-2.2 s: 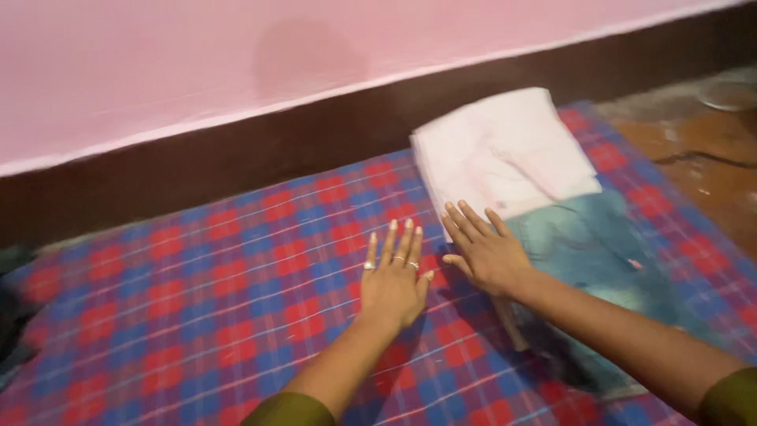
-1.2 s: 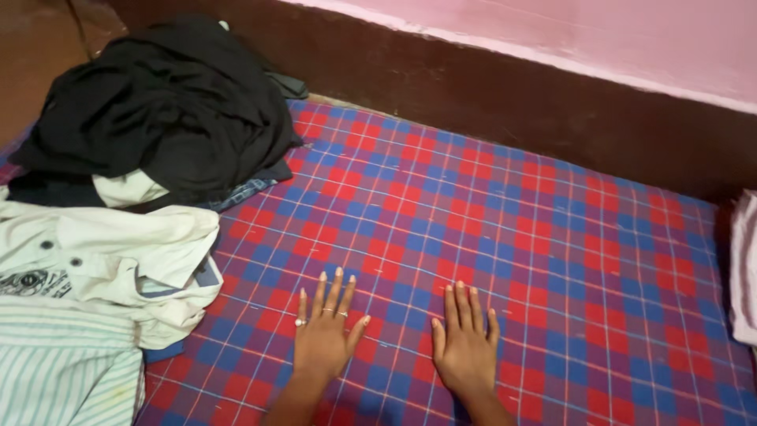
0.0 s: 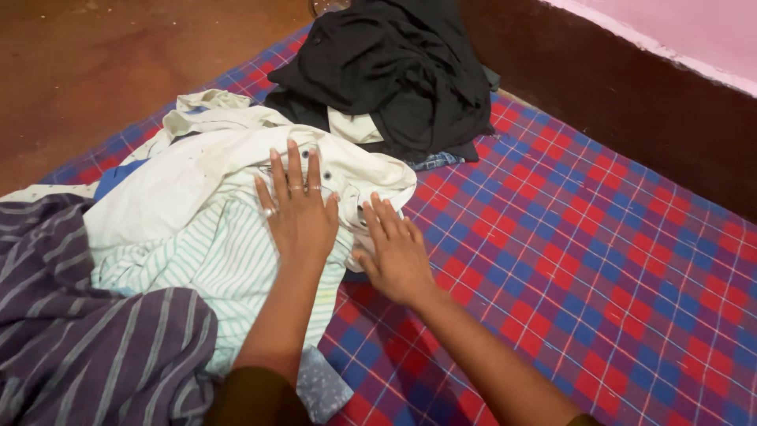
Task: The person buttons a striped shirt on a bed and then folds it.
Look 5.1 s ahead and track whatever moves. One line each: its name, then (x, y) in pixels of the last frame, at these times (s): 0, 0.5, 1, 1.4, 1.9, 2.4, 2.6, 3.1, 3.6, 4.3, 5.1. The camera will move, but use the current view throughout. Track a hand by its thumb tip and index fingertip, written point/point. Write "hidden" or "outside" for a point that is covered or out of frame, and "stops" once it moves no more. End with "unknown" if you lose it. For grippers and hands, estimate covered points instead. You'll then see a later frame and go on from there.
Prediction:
white shirt with green stripes: (231, 266) (231, 266) (247, 271) (438, 244) (439, 280) (535, 335) (564, 353) (565, 339) (558, 341) (590, 389) (641, 413)
left hand: (335, 195)/(311, 149) (313, 200)/(305, 164) (352, 232)/(329, 169) (569, 256)/(569, 187) (484, 366)/(486, 286) (452, 253)/(454, 240) (458, 252)/(453, 236) (548, 316)/(544, 309) (522, 263)/(509, 265) (574, 353)/(550, 340) (597, 278)/(578, 257)
right hand: (357, 254)/(367, 203) (342, 274)/(349, 219) (325, 275)/(338, 243) (644, 194)/(656, 179) (526, 370)/(565, 317) outside/(752, 413) outside (621, 345)/(647, 348) (604, 341)/(615, 330) outside outside

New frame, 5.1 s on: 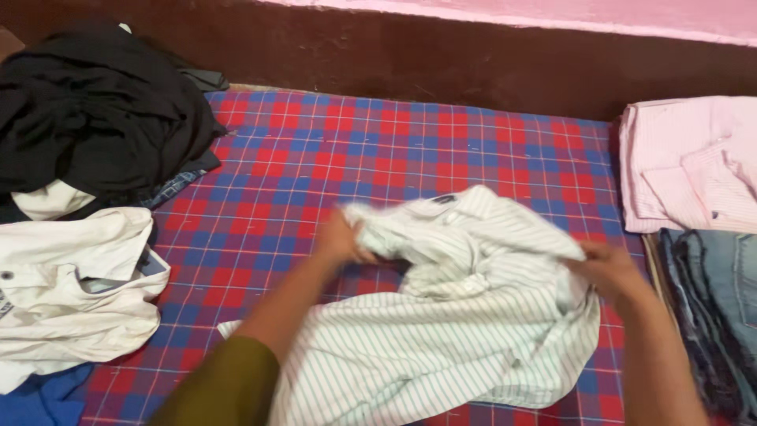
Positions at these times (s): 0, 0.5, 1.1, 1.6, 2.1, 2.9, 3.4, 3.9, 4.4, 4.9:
white shirt with green stripes: (455, 302) (426, 239) (418, 245) (437, 232) (447, 244) (440, 228) (432, 221) (449, 222) stops
left hand: (366, 219)/(347, 209) (345, 252)/(337, 244) (385, 232)/(366, 218) (313, 204)/(254, 185) (332, 265)/(315, 270) (384, 244)/(376, 214) (377, 223)/(369, 194) (425, 276)/(415, 246) (422, 286)/(412, 257) (421, 304)/(437, 273)
right hand: (556, 260)/(557, 253) (513, 270)/(549, 259) (468, 273)/(487, 242) (607, 242)/(626, 255) (575, 278)/(589, 258) (470, 240)/(478, 210) (458, 219)/(465, 191) (523, 264)/(544, 239) (511, 278)/(525, 257) (458, 285)/(470, 285)

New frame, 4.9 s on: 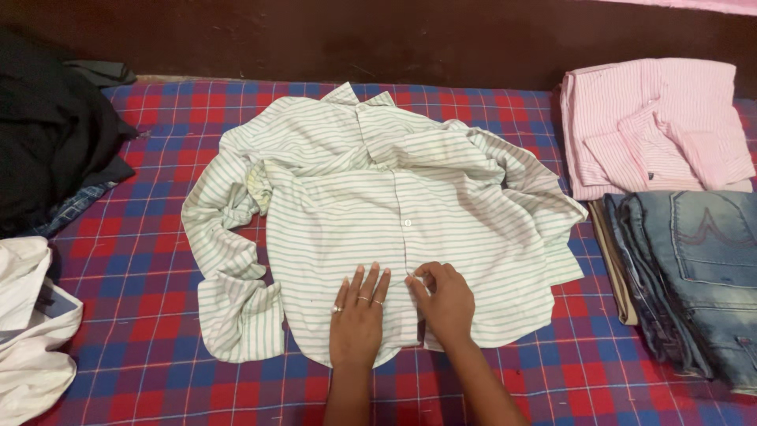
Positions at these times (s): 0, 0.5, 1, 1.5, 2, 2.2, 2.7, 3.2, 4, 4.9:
left hand: (372, 304)/(386, 270) (413, 277)/(407, 264) (406, 266)/(403, 265) (415, 268)/(408, 268) (411, 269)/(407, 266) (408, 269)/(406, 267) (410, 264)/(410, 263) (354, 247)/(330, 227) (343, 250)/(314, 231) (350, 241)/(325, 219)
right hand: (408, 280)/(420, 279) (421, 267)/(424, 270) (421, 263)/(417, 267) (421, 263)/(418, 267) (415, 258)/(417, 273) (414, 261)/(412, 274) (428, 259)/(433, 262) (459, 242)/(467, 235) (456, 252)/(473, 225) (455, 254)/(469, 228)

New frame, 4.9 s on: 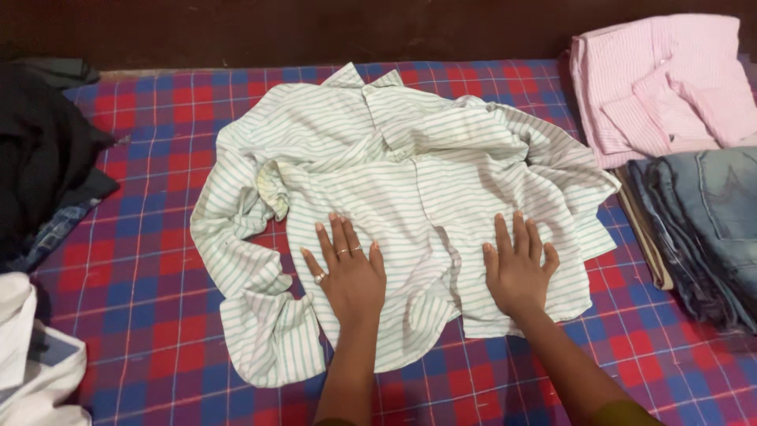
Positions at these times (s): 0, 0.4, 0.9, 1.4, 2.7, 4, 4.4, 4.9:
white shirt with green stripes: (409, 211) (419, 210) (424, 209) (425, 213) (416, 212) (424, 234) stops
left hand: (372, 242)/(342, 220) (380, 247)/(348, 221) (386, 264)/(352, 239) (405, 275)/(378, 251) (396, 267)/(390, 270) (447, 308)/(442, 305) (456, 310)/(451, 293) (464, 300)/(459, 301)
right hand: (488, 246)/(500, 216) (494, 255)/(506, 223) (511, 272)/(519, 238) (508, 281)/(518, 248) (520, 274)/(521, 263) (452, 324)/(469, 302) (464, 304)/(466, 297) (475, 300)/(468, 302)

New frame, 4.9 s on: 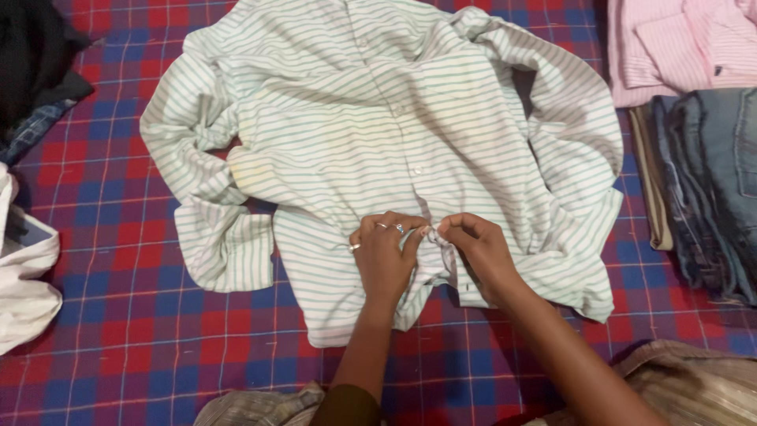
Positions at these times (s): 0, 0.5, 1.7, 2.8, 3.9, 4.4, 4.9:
white shirt with green stripes: (400, 156) (402, 160) (402, 161) (403, 159) (387, 164) (392, 171) (390, 172)
left hand: (428, 226)/(425, 228) (429, 228)/(424, 230) (426, 231)/(418, 230) (327, 204)/(284, 200) (397, 244)/(404, 228) (399, 250)/(404, 225) (405, 232)/(398, 224)
right hand: (443, 229)/(438, 231) (441, 231)/(435, 232) (430, 247)/(435, 235) (522, 196)/(544, 173) (418, 238)/(420, 224) (415, 234)/(423, 232) (421, 231)/(423, 234)

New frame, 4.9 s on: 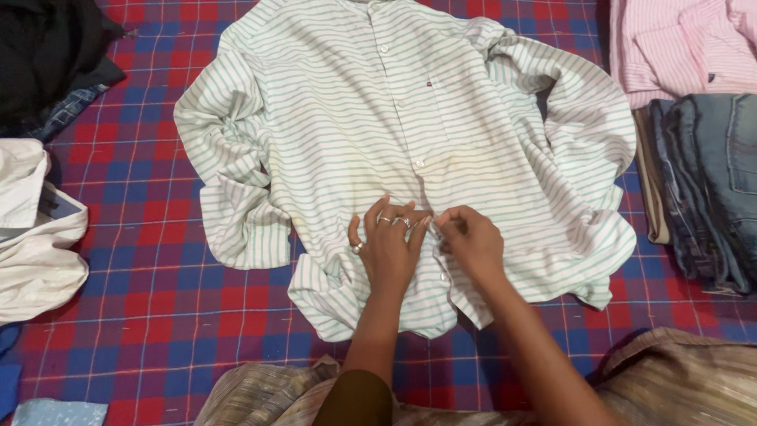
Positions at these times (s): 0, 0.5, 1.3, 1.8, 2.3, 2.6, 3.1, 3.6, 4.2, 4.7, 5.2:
white shirt with green stripes: (414, 163) (414, 167) (413, 166) (416, 169) (417, 167) (419, 167) (417, 180) (420, 186) (417, 185) (418, 186) (415, 192)
left hand: (427, 220)/(420, 212) (425, 223)/(422, 227) (426, 227)/(423, 225) (428, 229)/(424, 228) (429, 226)/(421, 227) (434, 222)/(423, 226) (421, 237)/(410, 247) (398, 209)/(401, 203) (406, 210)/(408, 208) (404, 214)/(411, 211) (401, 205)/(389, 202)
right hand: (442, 220)/(444, 222) (440, 219)/(443, 222) (437, 223)/(441, 226) (438, 222)/(440, 223) (432, 232)/(439, 224) (438, 229)/(444, 220) (486, 247)/(486, 232) (412, 219)/(421, 207) (422, 207)/(420, 215) (426, 211)/(431, 208) (446, 200)/(452, 186)

